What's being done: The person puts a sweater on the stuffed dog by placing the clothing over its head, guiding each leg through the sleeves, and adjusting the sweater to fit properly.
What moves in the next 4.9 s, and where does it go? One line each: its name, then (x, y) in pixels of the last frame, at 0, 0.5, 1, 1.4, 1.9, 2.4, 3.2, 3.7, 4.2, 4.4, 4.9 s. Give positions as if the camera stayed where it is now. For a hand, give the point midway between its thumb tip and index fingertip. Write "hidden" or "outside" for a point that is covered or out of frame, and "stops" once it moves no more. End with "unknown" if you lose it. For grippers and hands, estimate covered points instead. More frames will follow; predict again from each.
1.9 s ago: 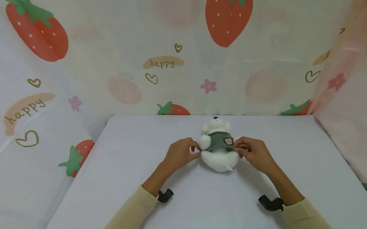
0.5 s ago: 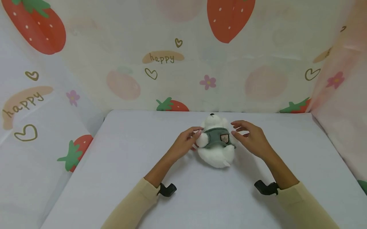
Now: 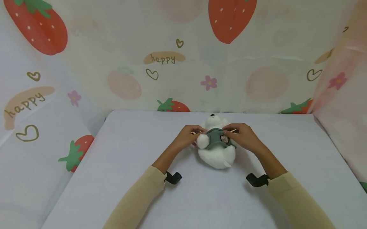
white stuffed dog: (216, 142) (217, 143) (215, 142) (214, 140) (210, 125) (210, 140) stops
small green sweater: (216, 138) (218, 137) (216, 137) (214, 136) (210, 136) (210, 152) (216, 138) (219, 130) (199, 152) stops
left hand: (202, 132) (202, 133) (203, 136) (204, 133) (201, 125) (201, 135) (201, 139) (200, 139) (193, 142) stops
right hand: (218, 130) (225, 131) (219, 132) (217, 132) (212, 128) (214, 133) (216, 132) (220, 137) (223, 145) (222, 146) (221, 147)

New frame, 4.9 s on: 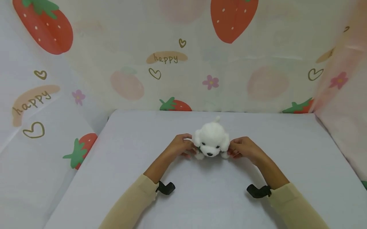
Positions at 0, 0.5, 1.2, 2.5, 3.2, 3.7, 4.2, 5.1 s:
small green sweater: (200, 149) (199, 150) (199, 148) (200, 146) (209, 134) (216, 125) (212, 125) (213, 126)
left hand: (193, 141) (194, 135) (197, 130) (193, 135) (200, 147) (202, 138) (206, 136) (205, 137)
right hand: (222, 146) (224, 138) (219, 130) (224, 134) (219, 149) (222, 134) (211, 128) (221, 138)

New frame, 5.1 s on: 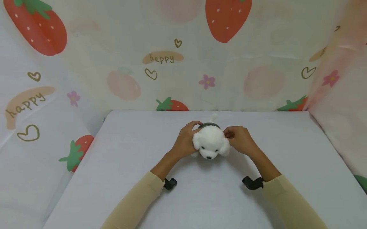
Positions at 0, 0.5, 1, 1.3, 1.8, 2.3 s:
left hand: (202, 136) (202, 138) (191, 140) (190, 143) (193, 148) (191, 141)
right hand: (218, 137) (213, 135) (208, 140) (208, 140) (212, 136) (221, 135)

